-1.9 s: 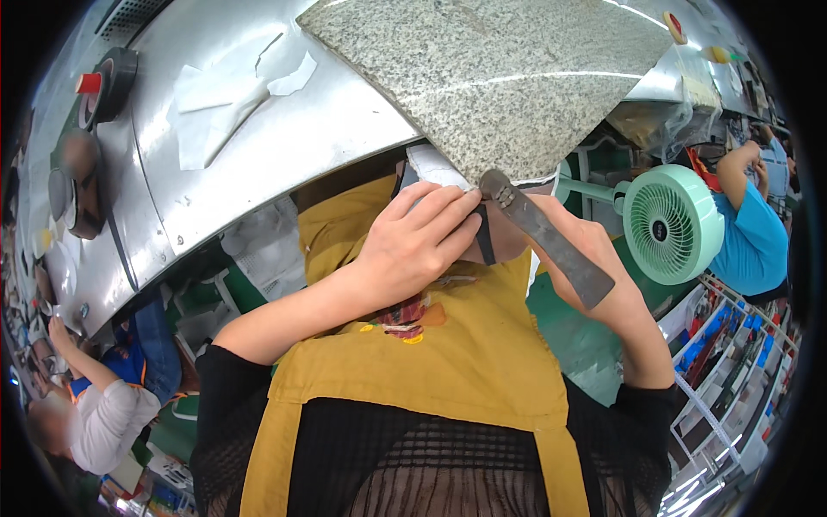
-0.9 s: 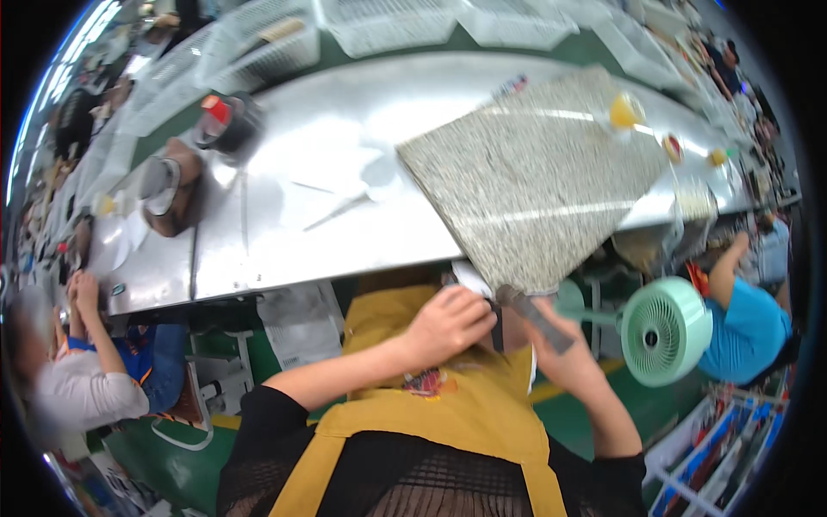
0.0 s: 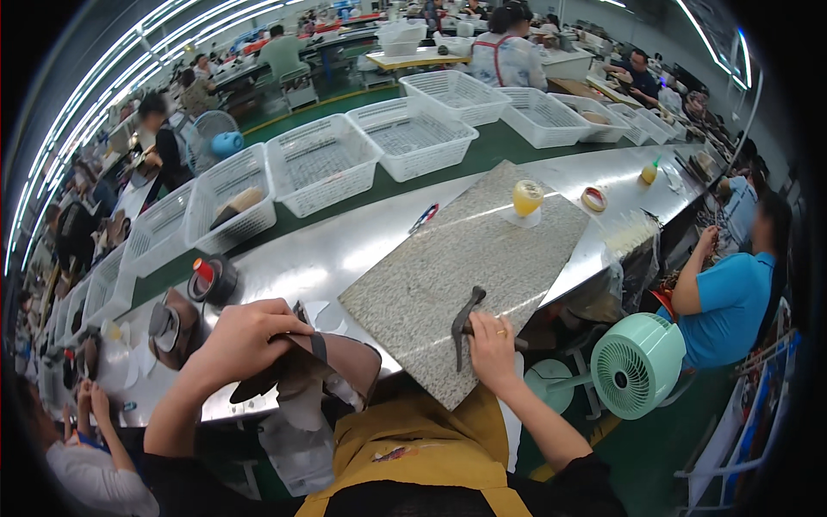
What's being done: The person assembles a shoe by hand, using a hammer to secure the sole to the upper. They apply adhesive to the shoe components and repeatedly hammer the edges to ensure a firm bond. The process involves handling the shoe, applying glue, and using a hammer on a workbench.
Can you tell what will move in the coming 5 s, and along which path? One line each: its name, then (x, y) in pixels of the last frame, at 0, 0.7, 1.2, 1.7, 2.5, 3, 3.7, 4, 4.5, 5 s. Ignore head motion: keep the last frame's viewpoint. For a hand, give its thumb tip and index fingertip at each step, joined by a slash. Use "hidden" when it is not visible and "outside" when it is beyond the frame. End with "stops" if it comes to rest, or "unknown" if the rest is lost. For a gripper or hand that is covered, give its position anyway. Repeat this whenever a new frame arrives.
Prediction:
metal hammer: (468, 326) (470, 324) (468, 324) (469, 300) (472, 291) (473, 286) (470, 292) (466, 293) (468, 287) (493, 274)
brown shoe upper with black trim: (317, 366) (432, 177) (546, 117) stops
brown shoe upper with black trim: (173, 330) (173, 330) (173, 330) (173, 330) (173, 330) (173, 330) (173, 330) (168, 327) (397, 269) (398, 305)
left hand: (286, 344)/(308, 332) (455, 111)/(454, 109) (419, 142)/(427, 125) (181, 314)/(180, 304) (415, 168)/(401, 162) (382, 174)/(371, 172) (230, 314)/(222, 302) (170, 330)/(165, 328) (343, 323)/(357, 313) (333, 327)/(343, 326)
right hand: (471, 338)/(474, 315) (468, 346)/(470, 321) (468, 344)/(469, 320) (490, 305)/(488, 287) unknown

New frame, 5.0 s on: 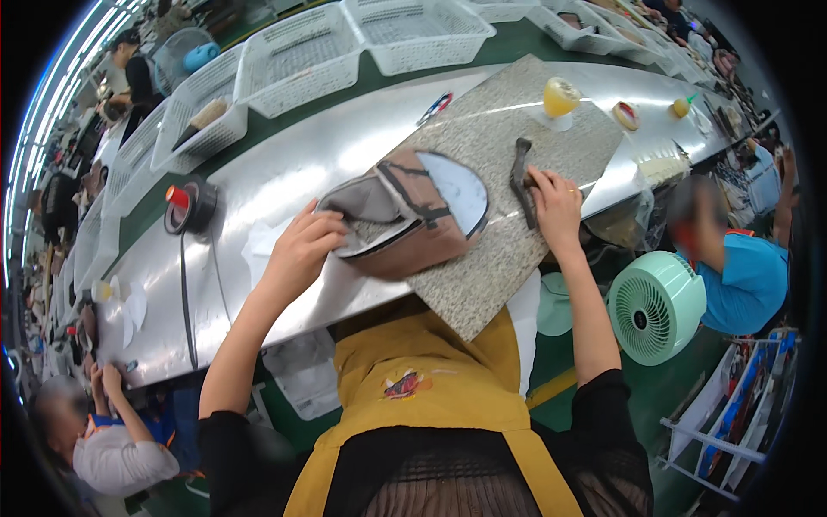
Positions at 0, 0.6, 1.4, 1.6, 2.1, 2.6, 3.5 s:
metal hammer: (523, 181) (548, 173) stops
brown shoe upper with black trim: (406, 213) (428, 212) (428, 212) (428, 212) (435, 222) stops
yellow glue bottle: (560, 98) (560, 98) (623, 129) (631, 176) (507, 203) (483, 156) (507, 178)
left hand: (327, 245)/(339, 244) (428, 116)/(454, 113) (505, 124)/(521, 118) (495, 127)/(502, 118) (441, 220)/(449, 194) (441, 220)/(449, 201) (439, 218)/(446, 200)
right hand: (535, 191)/(532, 169) (554, 195)/(554, 173) (644, 119)/(624, 113) (651, 162)/(620, 145) (489, 219)/(506, 166) (467, 170)/(475, 126) (489, 196)/(496, 141)

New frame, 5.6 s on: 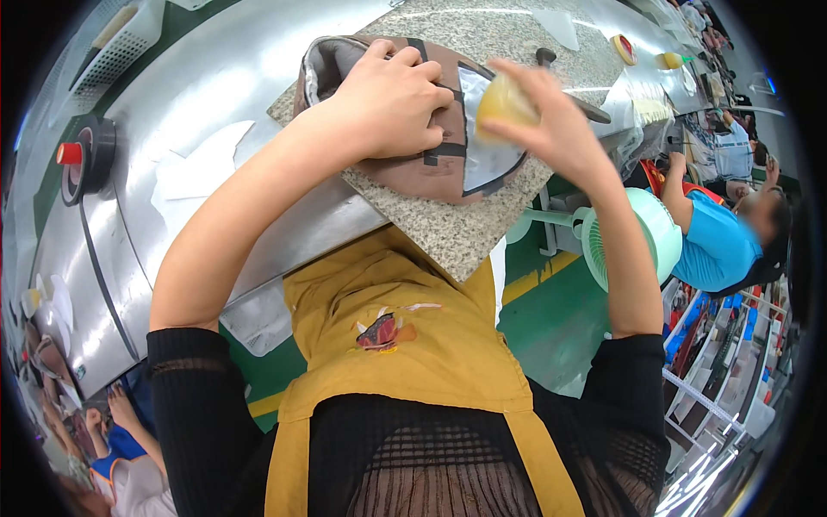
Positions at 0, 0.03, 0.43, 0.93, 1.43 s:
yellow glue bottle: (505, 110) (503, 123) (537, 86) (535, 82) (511, 160)
right hand: (487, 121)/(493, 60) (489, 136)/(493, 73) (519, 100)/(536, 44) (516, 99)/(533, 39) (494, 181)/(502, 108)

